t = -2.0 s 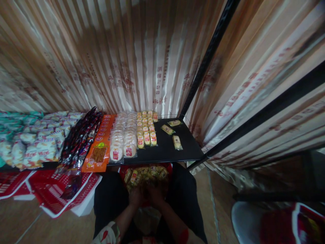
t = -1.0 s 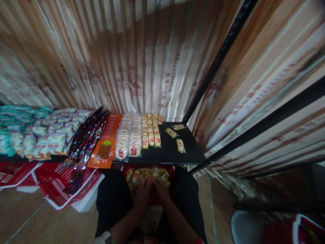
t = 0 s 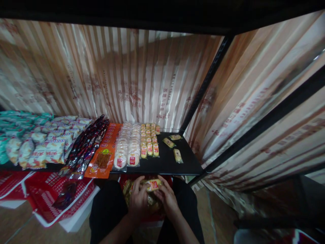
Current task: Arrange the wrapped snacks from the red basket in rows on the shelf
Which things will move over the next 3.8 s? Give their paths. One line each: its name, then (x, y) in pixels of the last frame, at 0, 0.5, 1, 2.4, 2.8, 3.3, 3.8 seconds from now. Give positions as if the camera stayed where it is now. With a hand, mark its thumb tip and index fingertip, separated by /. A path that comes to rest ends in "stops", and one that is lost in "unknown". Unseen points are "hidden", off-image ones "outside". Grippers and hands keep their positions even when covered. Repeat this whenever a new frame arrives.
yellow wrapped snack with red label: (153, 184) (154, 178) (154, 164) (151, 156) stops
left hand: (145, 190)/(150, 186) (144, 176)/(151, 172) (149, 169)/(150, 159) (150, 164)/(152, 159) stops
right hand: (159, 185)/(159, 176) (157, 184)/(158, 184) (155, 170)/(154, 167) (154, 159)/(154, 157) (154, 158)/(154, 157) (158, 157)/(158, 154) (158, 154)/(158, 150)

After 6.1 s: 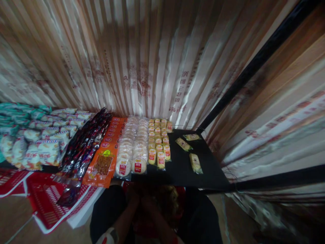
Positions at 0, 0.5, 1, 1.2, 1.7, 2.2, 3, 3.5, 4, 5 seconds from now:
yellow wrapped snack with red label: hidden hidden hidden hidden (153, 203) (167, 200) (178, 194) (188, 169) (184, 143) (183, 132)

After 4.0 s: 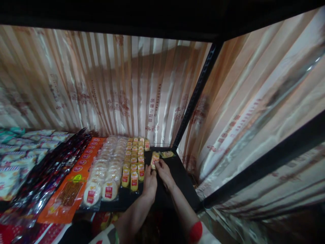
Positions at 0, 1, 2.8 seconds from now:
yellow wrapped snack with red label: (155, 160) (156, 150) (152, 144)
left hand: (154, 172)/(152, 165) (155, 156)/(154, 153) unknown
right hand: (156, 161)/(154, 161) (157, 151)/(156, 151) (154, 146)/(154, 146)

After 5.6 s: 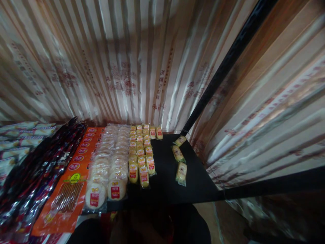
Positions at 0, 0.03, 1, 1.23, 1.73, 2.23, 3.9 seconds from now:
yellow wrapped snack with red label: hidden hidden hidden hidden (147, 227) (168, 199) (168, 132)
left hand: (127, 221)/(127, 213) (127, 220)/(127, 211) (137, 233)/(140, 222) (138, 228)/(139, 219) (149, 233)/(145, 214) (167, 199)/(163, 186) unknown

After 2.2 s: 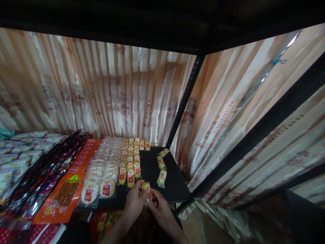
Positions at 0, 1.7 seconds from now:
yellow wrapped snack with red label: (147, 190) (155, 145)
right hand: (148, 199)/(146, 190) (155, 147)/(156, 147)

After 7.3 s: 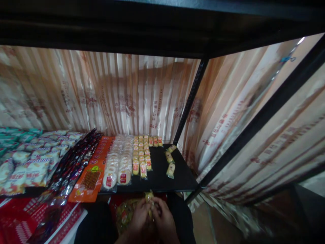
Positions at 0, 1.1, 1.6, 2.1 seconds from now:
yellow wrapped snack with red label: (150, 202) (157, 188) (161, 179) (164, 173)
left hand: (155, 208)/(154, 209) (158, 185)/(156, 183) unknown
right hand: (153, 205)/(150, 201) (159, 199)/(159, 187) (161, 187)/(162, 181) (165, 179)/(165, 176)

